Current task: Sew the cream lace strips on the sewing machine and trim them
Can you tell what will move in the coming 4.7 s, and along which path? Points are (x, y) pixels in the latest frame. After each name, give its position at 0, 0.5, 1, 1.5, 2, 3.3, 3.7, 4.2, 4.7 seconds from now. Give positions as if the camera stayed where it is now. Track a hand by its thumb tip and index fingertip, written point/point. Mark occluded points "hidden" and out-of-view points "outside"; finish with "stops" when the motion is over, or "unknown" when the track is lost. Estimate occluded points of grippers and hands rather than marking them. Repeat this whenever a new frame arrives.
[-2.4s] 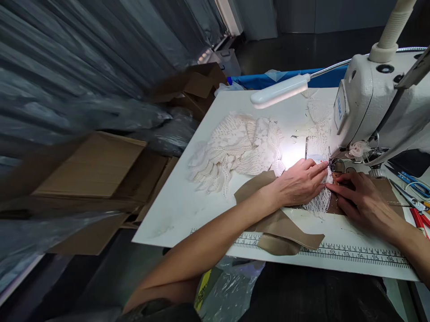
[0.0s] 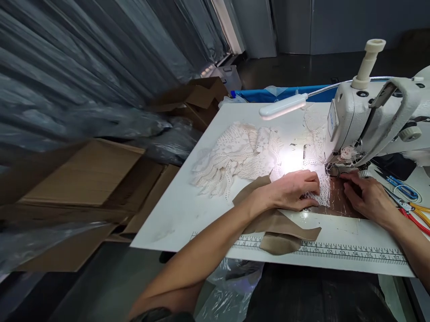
left hand: (318, 199)/(315, 196) (320, 179)/(319, 179) (321, 194)/(324, 193) (323, 191)/(324, 188) (315, 183)/(321, 180) (320, 186)/(321, 187) (324, 191)/(320, 190) (326, 207)/(321, 200) (318, 184)/(318, 189)
right hand: (345, 181)/(339, 180) (334, 197)/(322, 189) (336, 201)/(327, 202) (335, 200)/(323, 199) (342, 189)/(333, 188) (342, 184)/(333, 181) (340, 187)/(327, 178) (345, 187)/(333, 185) (341, 194)/(328, 193)

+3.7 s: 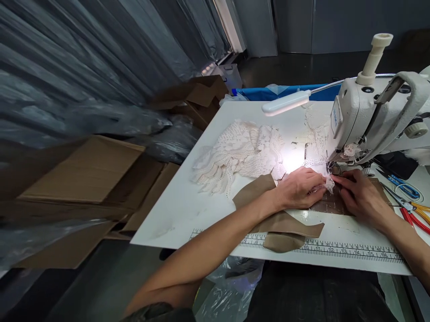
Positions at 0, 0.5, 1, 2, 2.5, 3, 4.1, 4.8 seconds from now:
cream lace strip: (322, 173) (321, 174) (322, 173) (321, 173) (322, 172) (321, 173) (317, 168) (318, 164)
left hand: (325, 189)/(321, 188) (327, 205)/(321, 199) (320, 182)/(319, 187) (326, 197)/(325, 195) (323, 187)/(326, 187) (329, 194)/(324, 194) (325, 192)/(319, 194) (326, 185)/(323, 188)
right hand: (341, 186)/(328, 177) (346, 186)/(334, 184) (342, 192)/(329, 191) (340, 207)/(326, 200) (341, 210)/(326, 201) (344, 207)/(328, 201) (339, 190)/(325, 181) (350, 181)/(336, 177)

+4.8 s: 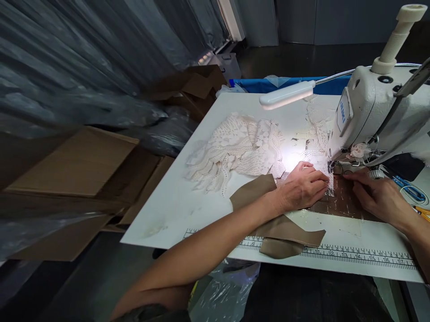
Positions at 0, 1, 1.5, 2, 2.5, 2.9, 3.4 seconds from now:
cream lace strip: (320, 164) (321, 163) (321, 163) (321, 163) (319, 158) (318, 156) (316, 151)
left hand: (329, 186)/(325, 189) (328, 188)/(324, 188) (330, 190)/(324, 192) (331, 196)/(323, 192) (329, 195)/(324, 185) (328, 193)/(325, 181) (328, 194)/(325, 177)
right hand: (354, 182)/(338, 178) (348, 185)/(334, 178) (339, 190)/(328, 182) (340, 192)/(327, 183) (339, 187)/(326, 176) (340, 189)/(327, 179) (344, 184)/(333, 175)

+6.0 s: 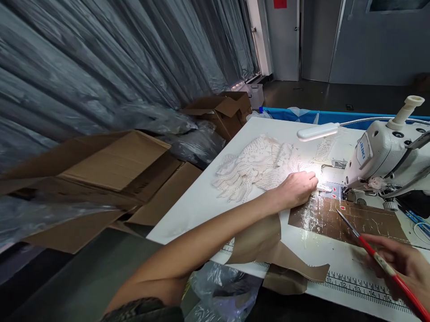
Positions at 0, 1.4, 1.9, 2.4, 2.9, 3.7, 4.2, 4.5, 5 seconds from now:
cream lace strip: (316, 166) (234, 131) (260, 116) stops
brown fabric piece: (272, 249) (272, 249) (272, 249) (294, 239) (306, 210) (321, 232) (317, 223) (316, 194) (315, 176)
red and yellow scissors: (372, 250) hidden hidden hidden hidden hidden (425, 243) stops
left hand: (310, 184)/(309, 190) (220, 110)/(215, 121) (262, 168)/(261, 162) (285, 235)/(277, 221) (293, 209)/(284, 191) (319, 226)/(308, 190) (319, 274)/(334, 283) (328, 248)/(322, 223) (338, 197)/(336, 195)

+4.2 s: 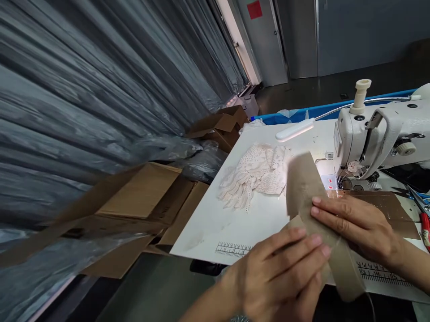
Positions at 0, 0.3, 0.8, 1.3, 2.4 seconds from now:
brown fabric piece: (316, 215) (315, 187) (312, 171) (319, 163) (319, 160)
left hand: (309, 259)/(322, 265) (328, 236)/(321, 214) (333, 186)/(331, 185) (326, 183)/(328, 187) (329, 176)/(327, 179)
right hand: (333, 222)/(308, 208) (344, 209)/(325, 202) (336, 213)/(323, 204) (341, 207)/(331, 196) (344, 203)/(336, 192)

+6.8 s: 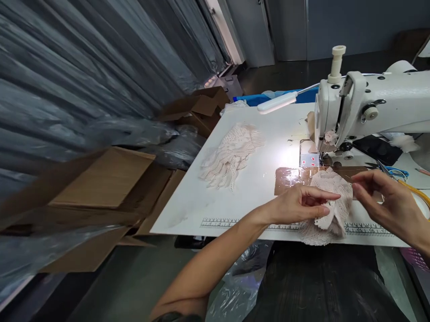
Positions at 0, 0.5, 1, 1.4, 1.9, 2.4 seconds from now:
red and yellow scissors: (398, 182) (398, 182) (398, 182) (392, 187) (395, 189) (371, 222)
left hand: (331, 213)/(342, 200) (342, 209)/(345, 199) (336, 207)/(334, 206) (337, 204)/(329, 205) (337, 207)/(330, 204) (336, 206)/(333, 204)
right hand: (352, 186)/(349, 182) (346, 205)/(345, 209) (345, 201)/(347, 210) (391, 190)/(391, 187) (402, 202)/(404, 181) (372, 225)/(368, 212)

